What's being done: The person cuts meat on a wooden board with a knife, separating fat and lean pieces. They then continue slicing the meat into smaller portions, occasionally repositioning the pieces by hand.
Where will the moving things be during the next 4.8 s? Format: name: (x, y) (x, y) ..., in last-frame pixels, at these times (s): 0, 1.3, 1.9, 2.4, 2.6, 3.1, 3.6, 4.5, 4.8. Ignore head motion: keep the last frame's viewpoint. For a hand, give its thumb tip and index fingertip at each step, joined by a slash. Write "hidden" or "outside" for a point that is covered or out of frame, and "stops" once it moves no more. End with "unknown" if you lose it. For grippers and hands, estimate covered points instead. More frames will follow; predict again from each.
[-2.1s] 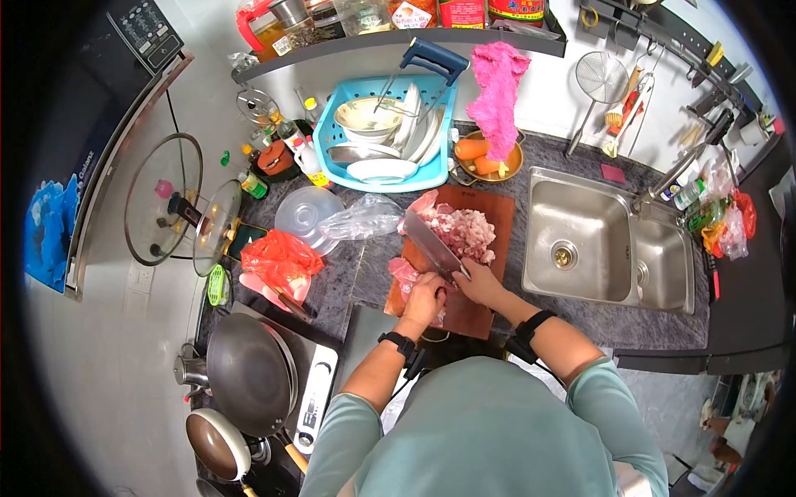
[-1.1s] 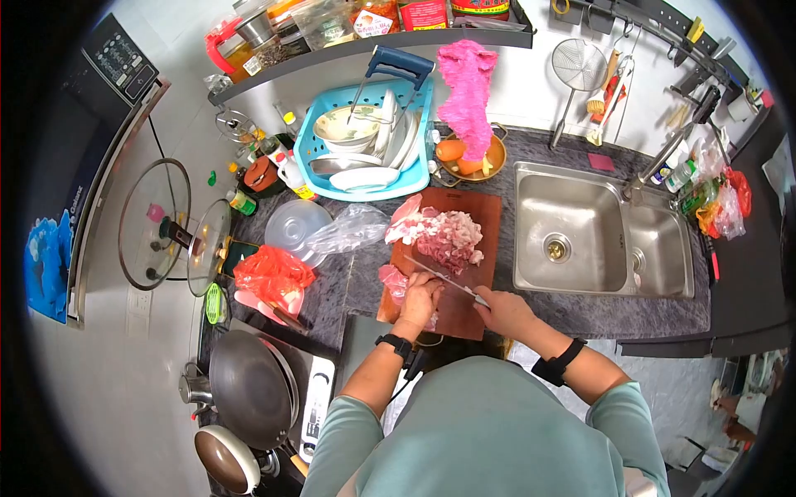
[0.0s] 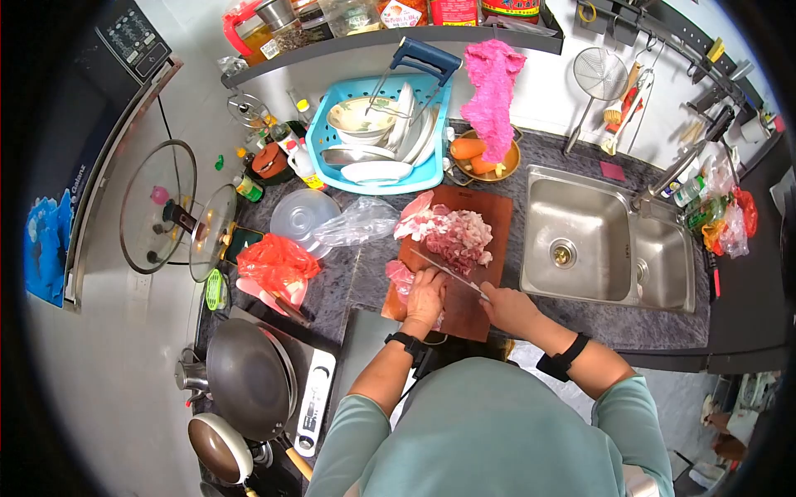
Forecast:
steel cleaver: (450, 272) (432, 263) (431, 261) (455, 278) (436, 264) (451, 269) (433, 263) (451, 268) (449, 275)
right hand: (484, 302)/(490, 295) (464, 292)/(467, 285) (458, 290)/(461, 282) (489, 308)/(490, 300) (465, 294)/(467, 285) (483, 302)/(487, 293) (461, 290)/(464, 283) (479, 299)/(484, 293) (478, 310)/(482, 303)

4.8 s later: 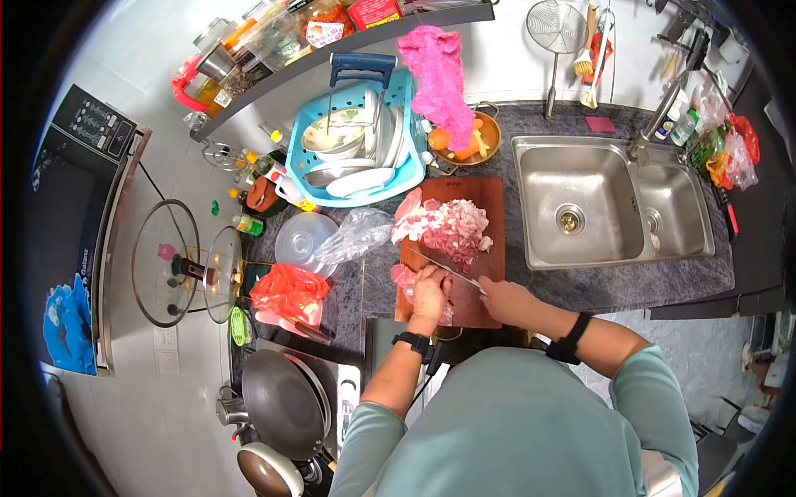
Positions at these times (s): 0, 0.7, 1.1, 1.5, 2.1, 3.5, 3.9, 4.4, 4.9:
steel cleaver: (448, 270) (448, 271) (435, 259) (446, 276) (447, 273) (426, 262) (442, 275) (430, 258) (430, 264)
right hand: (484, 299)/(487, 291) (482, 299)/(485, 291) (467, 286)/(472, 278) (482, 298)/(485, 291) (486, 298)/(489, 289) (461, 286)/(465, 276) (484, 298)/(487, 288) (464, 285)/(468, 275) (467, 291)/(471, 284)

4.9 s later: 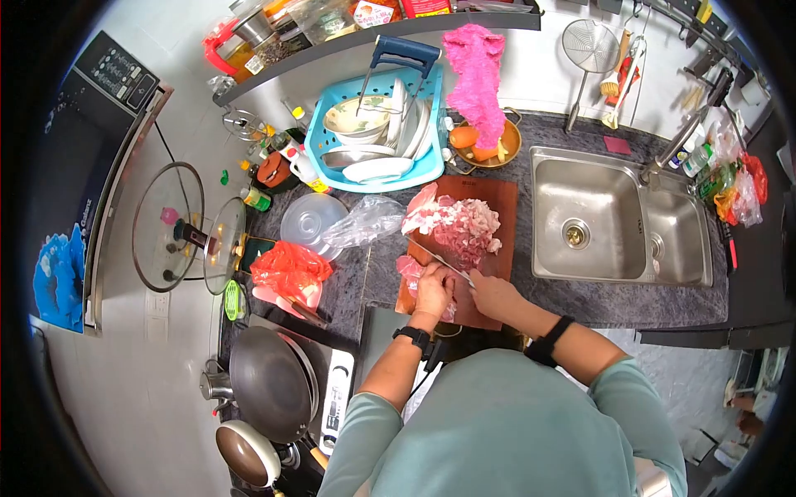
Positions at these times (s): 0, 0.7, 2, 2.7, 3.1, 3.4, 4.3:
steel cleaver: (439, 258) (455, 266) (434, 254) (428, 252) (453, 269) (424, 254) (438, 258)
right hand: (473, 290)/(477, 283) (489, 300)/(494, 290) (464, 282)/(471, 274) (452, 279)/(459, 269) (486, 300)/(491, 288) (454, 281)/(460, 272) (470, 288)/(475, 277)

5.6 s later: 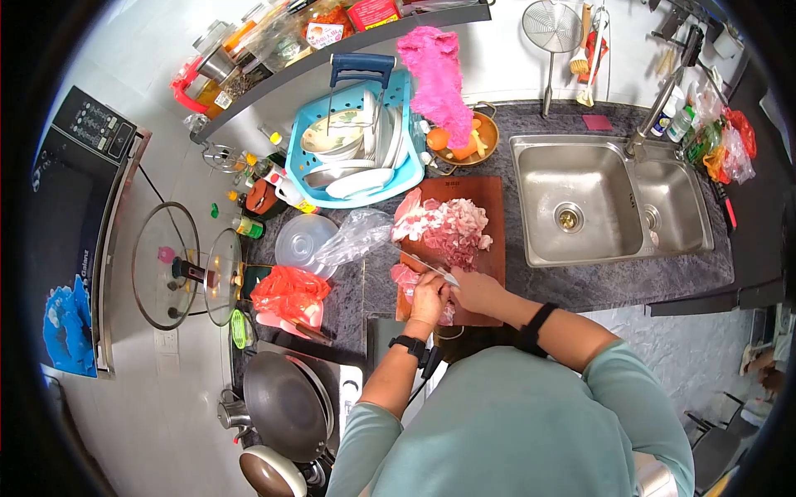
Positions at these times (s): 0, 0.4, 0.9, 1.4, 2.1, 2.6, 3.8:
steel cleaver: (423, 262) (448, 265) (423, 257) (440, 272) (455, 242) (437, 232) (455, 254)
pink chunk of raw pork: (403, 277) (403, 277) (403, 277) (403, 277) (403, 277) (406, 275) (437, 268)
left hand: (445, 286)/(445, 280) (445, 285)/(445, 279) (443, 288)/(444, 282) (441, 288)/(442, 283) (439, 274)/(438, 271) (413, 291)/(414, 287) (427, 276)/(422, 261)
right hand: (454, 289)/(460, 281) (484, 299)/(490, 288) (453, 290)/(459, 280) (472, 306)/(477, 297) (488, 265)/(495, 270) (476, 260)/(479, 252) (487, 289)/(494, 280)

